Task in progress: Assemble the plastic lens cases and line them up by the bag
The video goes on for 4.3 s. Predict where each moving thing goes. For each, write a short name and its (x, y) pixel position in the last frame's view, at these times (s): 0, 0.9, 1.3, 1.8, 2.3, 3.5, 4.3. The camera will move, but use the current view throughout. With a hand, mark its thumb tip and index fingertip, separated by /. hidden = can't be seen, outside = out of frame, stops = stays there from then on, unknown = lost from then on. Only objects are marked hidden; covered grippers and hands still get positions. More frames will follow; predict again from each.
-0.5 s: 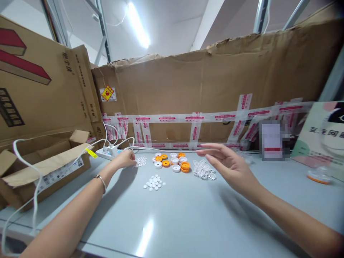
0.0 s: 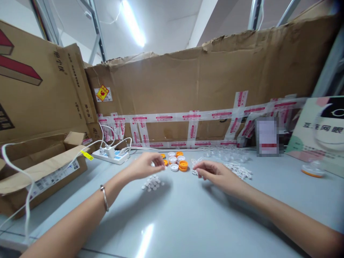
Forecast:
white round case half: (156, 164) (157, 164) (162, 159) (189, 190) (190, 193) (189, 189) (181, 183)
flat white ring piece: (195, 172) (188, 190) (188, 190) hidden hidden hidden hidden
left hand: (165, 167)/(163, 168) (158, 165)/(154, 162) (165, 162)/(162, 158) (188, 193)/(192, 183) (187, 188)/(189, 176) (137, 172)/(139, 175) (169, 169)/(170, 171)
right hand: (196, 169)/(193, 171) (193, 186)/(192, 191) (194, 186)/(193, 191) (198, 185)/(192, 183) (193, 193)/(187, 183) (188, 186)/(185, 185) (181, 182)/(178, 179)

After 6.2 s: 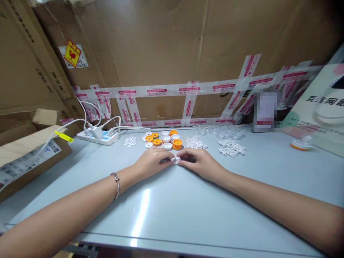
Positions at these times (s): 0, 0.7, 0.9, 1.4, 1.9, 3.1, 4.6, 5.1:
small white disc: hidden hidden hidden hidden hidden hidden (152, 159) (163, 152)
left hand: (174, 162)/(175, 162) (174, 160)/(175, 161) (173, 161)/(176, 162) (171, 161)/(175, 163) (170, 161)/(175, 161) (161, 155)/(163, 158) (150, 157)/(154, 159) (162, 151)/(164, 154)
right hand: (177, 162)/(175, 161) (178, 162)/(175, 160) (178, 162)/(173, 160) (177, 162)/(172, 164) (178, 161)/(172, 163) (176, 160)/(172, 154) (178, 158)/(174, 152) (180, 157)/(176, 155)

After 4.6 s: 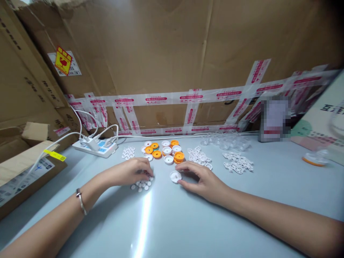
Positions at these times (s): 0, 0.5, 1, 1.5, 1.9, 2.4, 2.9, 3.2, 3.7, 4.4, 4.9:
small white disc: (152, 178) (164, 176) (178, 186) (181, 173) (180, 177) hidden hidden hidden hidden hidden hidden
left hand: (149, 177)/(154, 179) (162, 176)/(165, 179) (173, 188)/(178, 189) (165, 182)/(178, 179) (166, 185)/(181, 182) (164, 185)/(180, 183) (165, 186)/(180, 183) (164, 186)/(180, 184) (164, 186)/(181, 183) (172, 158)/(176, 154) (176, 152)/(175, 153)
right hand: (180, 180)/(176, 172) (183, 182)/(179, 180) (184, 186)/(178, 188) (184, 173)/(182, 176) (186, 179)/(181, 182) (187, 180)/(178, 182) (186, 180)/(179, 182) (187, 181)/(180, 183) (184, 186)/(180, 183) (179, 194)/(175, 173) (181, 189)/(177, 179)

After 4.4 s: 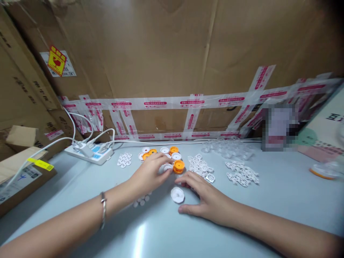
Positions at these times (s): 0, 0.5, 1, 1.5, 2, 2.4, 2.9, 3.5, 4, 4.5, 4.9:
white round case half: (177, 195) (180, 195) (181, 191) (182, 187) (183, 188) (183, 188) (184, 190) (185, 193) (185, 195) (184, 190) (185, 194)
orange round case half: (179, 165) (179, 159) (168, 173) (173, 182) (177, 186) (178, 187) (178, 190) (179, 193) (179, 195) (179, 191) (179, 195)
left hand: (171, 169)/(176, 165) (176, 163)/(176, 164) (165, 174)/(167, 162) (174, 188)/(179, 176) (176, 192)/(182, 179) (175, 193)/(180, 172) (177, 196)/(183, 182) (178, 198)/(185, 186) (177, 199)/(187, 188) (177, 198)/(183, 185) (178, 201)/(183, 188)
right hand: (179, 211)/(175, 186) (182, 206)/(178, 194) (179, 203)/(178, 184) (179, 197)/(179, 179) (178, 199)/(182, 185) (177, 200)/(182, 182) (179, 206)/(186, 189) (180, 209)/(185, 192) (180, 208)/(184, 193) (181, 203)/(179, 186) (182, 205)/(178, 193)

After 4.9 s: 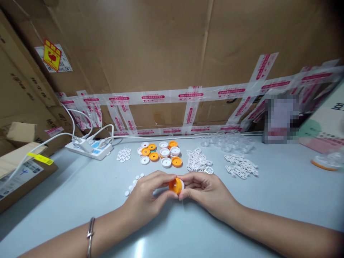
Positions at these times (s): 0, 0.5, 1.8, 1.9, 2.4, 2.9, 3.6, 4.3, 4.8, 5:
white round case half: (182, 186) (181, 183) (183, 182) (181, 180) (182, 177) (180, 185) (178, 187) (178, 186) (179, 178) (179, 178)
orange round case half: (175, 186) (175, 183) (177, 183) (173, 177) (162, 187) (163, 187) (163, 187) (163, 187) (163, 188) (163, 180)
left hand: (175, 192)/(179, 179) (174, 190)/(181, 177) (173, 190)/(182, 175) (170, 185)/(177, 170) (162, 193)/(170, 187) (172, 185)/(177, 185) (173, 190)/(176, 190) (172, 186)/(176, 189) (163, 199)/(173, 186) (164, 186)/(170, 177)
right hand: (178, 196)/(175, 184) (176, 197)/(174, 178) (178, 197)/(179, 178) (178, 194)/(179, 175) (179, 188)/(182, 170) (175, 200)/(181, 181) (175, 200)/(181, 185) (176, 201)/(180, 182) (176, 186)/(178, 173) (177, 187)/(179, 174)

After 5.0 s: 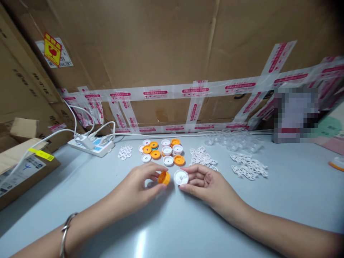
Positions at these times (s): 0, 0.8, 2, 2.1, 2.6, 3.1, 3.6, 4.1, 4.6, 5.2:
white round case half: (181, 178) (184, 185) (184, 188) (185, 189) (184, 191) (184, 188) (183, 190) (179, 183) (179, 185) (178, 187)
orange round case half: (164, 179) (176, 184) (178, 188) (179, 188) (178, 191) (177, 188) (176, 190) (162, 182) (156, 188) (156, 188)
left hand: (165, 185)/(172, 176) (174, 191)/(177, 178) (174, 192)/(183, 181) (174, 193)/(184, 183) (179, 196)/(184, 186) (179, 195)/(180, 182) (176, 195)/(183, 185) (165, 190)/(170, 181) (174, 186)/(176, 184) (177, 186)/(174, 182)
right hand: (178, 187)/(181, 173) (178, 199)/(186, 184) (178, 200)/(182, 188) (179, 200)/(183, 189) (179, 203)/(180, 191) (179, 201)/(179, 182) (178, 204)/(171, 185) (177, 195)/(176, 178) (178, 197)/(177, 178) (179, 186)/(176, 181)

